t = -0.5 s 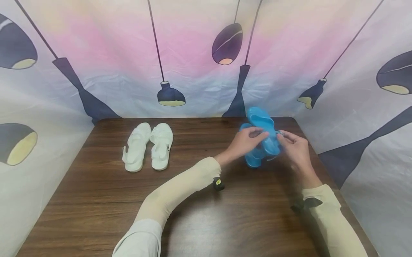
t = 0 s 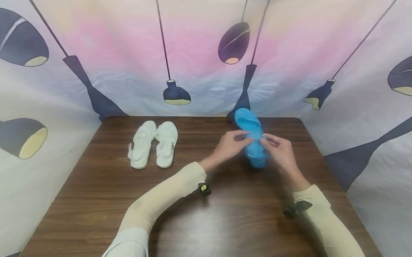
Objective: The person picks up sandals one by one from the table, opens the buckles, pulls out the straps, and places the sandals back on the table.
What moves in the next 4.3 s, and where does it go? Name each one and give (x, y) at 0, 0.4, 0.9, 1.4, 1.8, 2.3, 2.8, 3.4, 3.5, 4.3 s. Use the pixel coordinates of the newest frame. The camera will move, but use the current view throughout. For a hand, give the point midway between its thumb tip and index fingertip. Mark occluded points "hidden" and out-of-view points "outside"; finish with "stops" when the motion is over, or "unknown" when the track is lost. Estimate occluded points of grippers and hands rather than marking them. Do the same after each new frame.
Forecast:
blue sandal: (251, 131) (238, 136) (222, 142) (215, 148) (213, 156) stops
left hand: (247, 135) (233, 141) (216, 148) (208, 154) (204, 160) (204, 164) (204, 159) (216, 163) (216, 164) (214, 165)
right hand: (258, 137) (243, 141) (226, 149) (218, 155) (214, 161) (213, 165) (215, 166) stops

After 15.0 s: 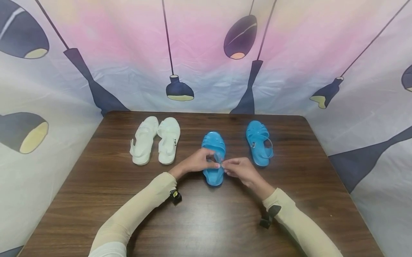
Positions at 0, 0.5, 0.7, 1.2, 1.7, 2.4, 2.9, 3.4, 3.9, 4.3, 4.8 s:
left hand: (215, 165) (216, 166) (216, 166) (216, 166) (217, 165) (217, 164) (216, 163) (212, 161) (210, 162) stops
right hand: (217, 165) (217, 164) (218, 165) (217, 160) (223, 154) (236, 165) (237, 169) (218, 162) (212, 164) stops

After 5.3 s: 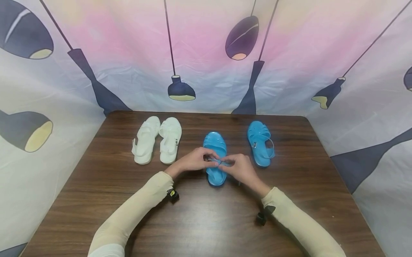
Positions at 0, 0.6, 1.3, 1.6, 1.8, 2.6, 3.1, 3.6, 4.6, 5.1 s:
left hand: (214, 163) (209, 160) (213, 162) (208, 158) (209, 156) (212, 159) (217, 162) (213, 162) (205, 148) (213, 149)

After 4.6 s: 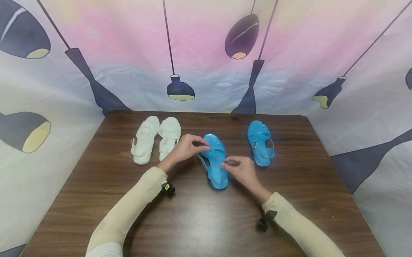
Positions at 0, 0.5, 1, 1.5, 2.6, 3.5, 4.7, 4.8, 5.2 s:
blue sandal: (216, 161) (216, 161) (216, 161) (215, 160) (215, 160) (217, 156) (243, 139) (246, 138) (262, 133)
left hand: (204, 148) (212, 149) (207, 146) (202, 163) (205, 166) (207, 161) (232, 144) (234, 143) (238, 144)
right hand: (218, 164) (219, 163) (220, 162) (218, 165) (215, 169) (219, 163) (248, 144) (251, 143) (268, 138)

